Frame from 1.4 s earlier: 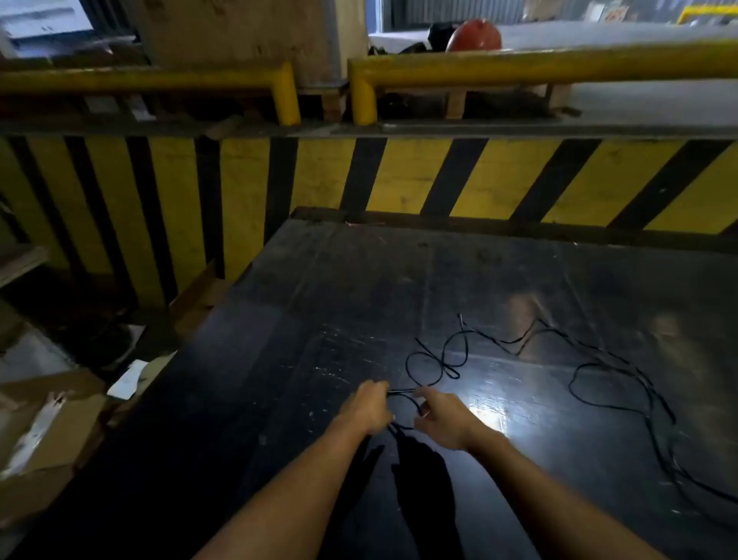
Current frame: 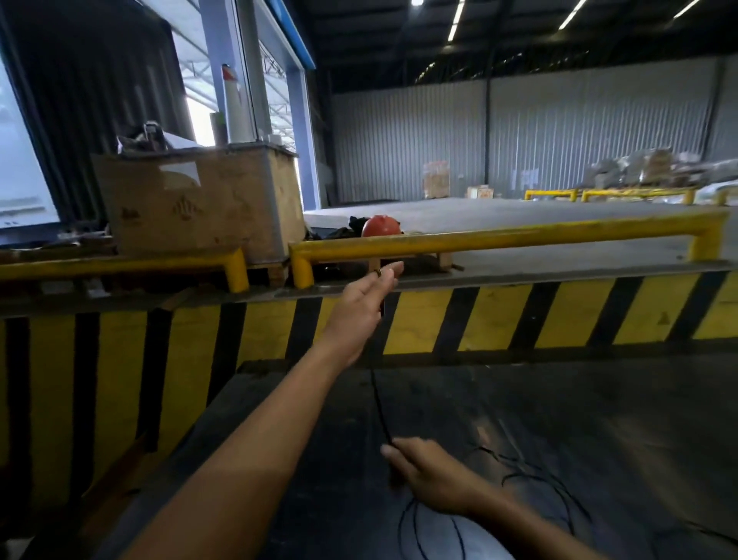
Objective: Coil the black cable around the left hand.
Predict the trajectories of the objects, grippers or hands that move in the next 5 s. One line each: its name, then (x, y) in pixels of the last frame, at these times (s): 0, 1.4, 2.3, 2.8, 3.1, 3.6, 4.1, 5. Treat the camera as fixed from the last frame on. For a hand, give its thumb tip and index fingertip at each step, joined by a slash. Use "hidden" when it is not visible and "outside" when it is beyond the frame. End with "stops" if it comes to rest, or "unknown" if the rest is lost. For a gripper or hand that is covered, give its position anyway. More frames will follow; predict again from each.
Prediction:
black cable: (398, 462) (424, 359) (427, 370) (411, 342) (434, 387) (429, 303) (465, 378) (424, 349)
left hand: (389, 273)/(407, 266) (432, 338)/(458, 341) (442, 346)/(469, 347) (433, 300)/(446, 288) (450, 367)/(469, 373) (440, 265)/(455, 252) (488, 348)/(517, 349) (437, 304)/(472, 307)
right hand: (379, 445)/(391, 474) (490, 276)/(492, 281) (495, 267)/(496, 271) (445, 430)/(455, 444) (501, 299)/(510, 301) (457, 445)/(474, 463) (530, 298)/(530, 304) (486, 285)/(482, 294)

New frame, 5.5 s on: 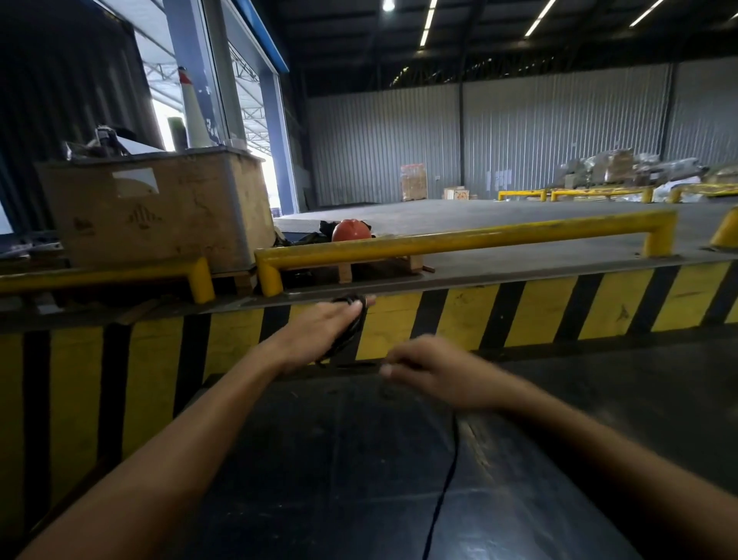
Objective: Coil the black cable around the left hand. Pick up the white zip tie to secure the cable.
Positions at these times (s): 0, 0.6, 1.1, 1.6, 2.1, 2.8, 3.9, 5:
black cable: (348, 329) (345, 271) (368, 418) (390, 327) (392, 399) (380, 416) outside outside
left hand: (361, 298)/(381, 289) (326, 225)/(361, 209) (392, 381)/(413, 403) (394, 296)/(418, 283) (402, 346)/(449, 353) (400, 378)/(415, 409) outside outside
right hand: (378, 368)/(380, 381) (370, 407)/(372, 426) (445, 326)/(462, 334) (375, 443)/(389, 457) (450, 329)/(454, 342) (418, 384)/(415, 394) outside outside

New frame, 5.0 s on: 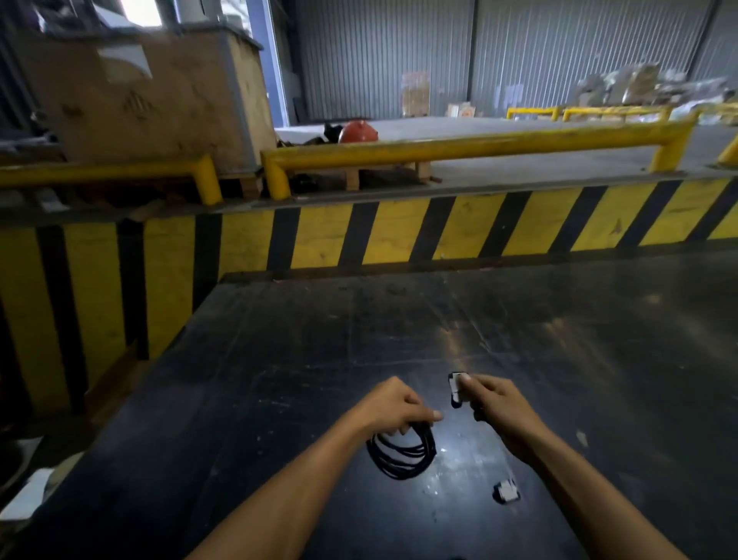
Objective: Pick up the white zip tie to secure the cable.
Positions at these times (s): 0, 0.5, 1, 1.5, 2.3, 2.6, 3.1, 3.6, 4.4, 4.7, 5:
black cable: (401, 450) (434, 363) (434, 339) (435, 330) (435, 315) (429, 298) (430, 296) (436, 310) (445, 343) (447, 360) (449, 370)
black and white cable tie: (457, 389) (467, 310) (474, 285) (484, 265) (450, 255) (433, 243) (430, 243) (449, 259) (448, 302) (451, 322) (454, 336)
left hand: (444, 414)/(429, 428) (469, 328)/(466, 337) (465, 302)/(466, 312) (451, 286)/(453, 277) (442, 268)/(445, 270) (428, 254)/(430, 257) (427, 251)/(429, 254) (437, 262)/(444, 264) (444, 289)/(447, 306) (446, 310)/(446, 324) (450, 321)/(448, 335)
right hand: (460, 375)/(451, 394) (472, 308)/(469, 306) (478, 281)/(472, 281) (498, 265)/(495, 260) (460, 264)/(465, 257) (437, 307)/(447, 286) (443, 288)/(446, 276) (456, 267)/(452, 271) (454, 306)/(451, 297) (451, 340)/(449, 317) (456, 349)/(453, 336)

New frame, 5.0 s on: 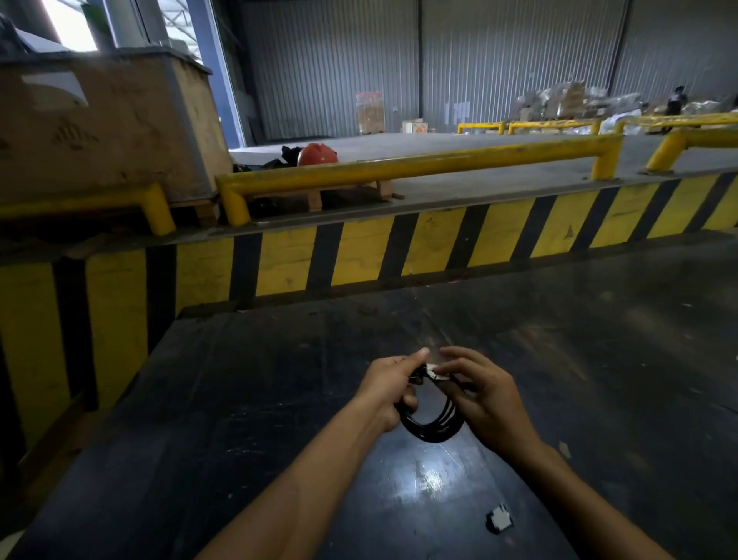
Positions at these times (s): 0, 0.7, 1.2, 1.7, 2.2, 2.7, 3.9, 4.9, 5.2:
black cable: (432, 406) (463, 457) (440, 494) (477, 404) (504, 286) (516, 271) (511, 288) (531, 293) (530, 298)
black and white cable tie: (435, 372) (487, 458) (457, 497) (493, 409) (521, 291) (534, 278) (536, 311) (522, 325) (517, 331)
black and white cable tie: (499, 520) (499, 520) (496, 519) (505, 354) (537, 242) (548, 228) (553, 268) (558, 242) (551, 249)
left hand: (428, 352)/(428, 366) (461, 464)/(456, 453) (442, 478)/(430, 450) (489, 374)/(489, 380) (516, 257)/(519, 256) (527, 240)/(532, 248) (509, 223)/(513, 247) (527, 255)/(516, 251) (523, 254)/(519, 280)
right hand: (437, 383)/(433, 369) (483, 438)/(472, 442) (500, 520)/(491, 502) (505, 357)/(506, 356) (522, 248)/(519, 238) (534, 234)/(522, 224) (534, 272)/(531, 267) (539, 243)/(532, 236) (535, 253)/(519, 250)

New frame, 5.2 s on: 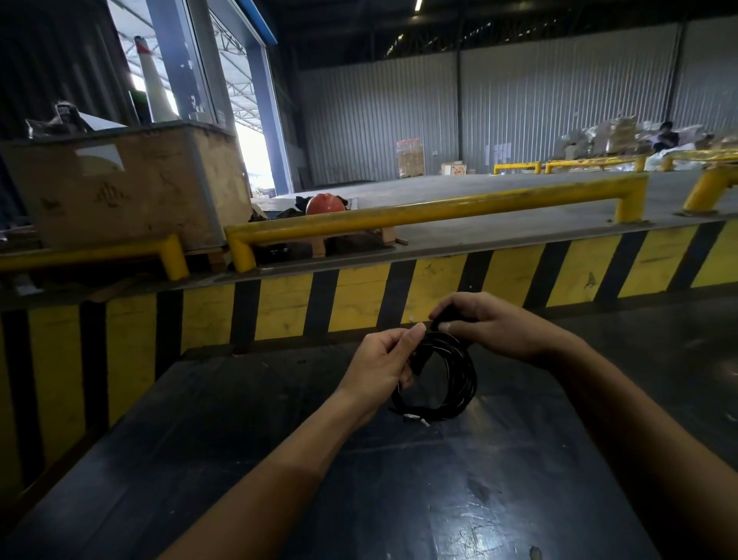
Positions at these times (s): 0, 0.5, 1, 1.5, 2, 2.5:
black cable: (434, 376) (441, 380) (438, 395) (433, 415) (413, 452) (419, 511)
black and white cable tie: (415, 416) (429, 416) (432, 424) (419, 445) (385, 479) (389, 517)
black and white cable tie: (438, 324) (431, 336) (433, 357) (431, 373) (429, 420) (437, 486)
left hand: (422, 327)/(430, 353) (427, 330)/(438, 348) (428, 341)/(437, 354) (429, 352)/(437, 369) (425, 392)/(429, 411) (389, 502)/(398, 508)
right hand: (440, 324)/(427, 320) (435, 328)/(425, 320) (447, 390)/(431, 345) (440, 388)/(430, 369) (434, 405)/(422, 399) (440, 489)/(430, 496)

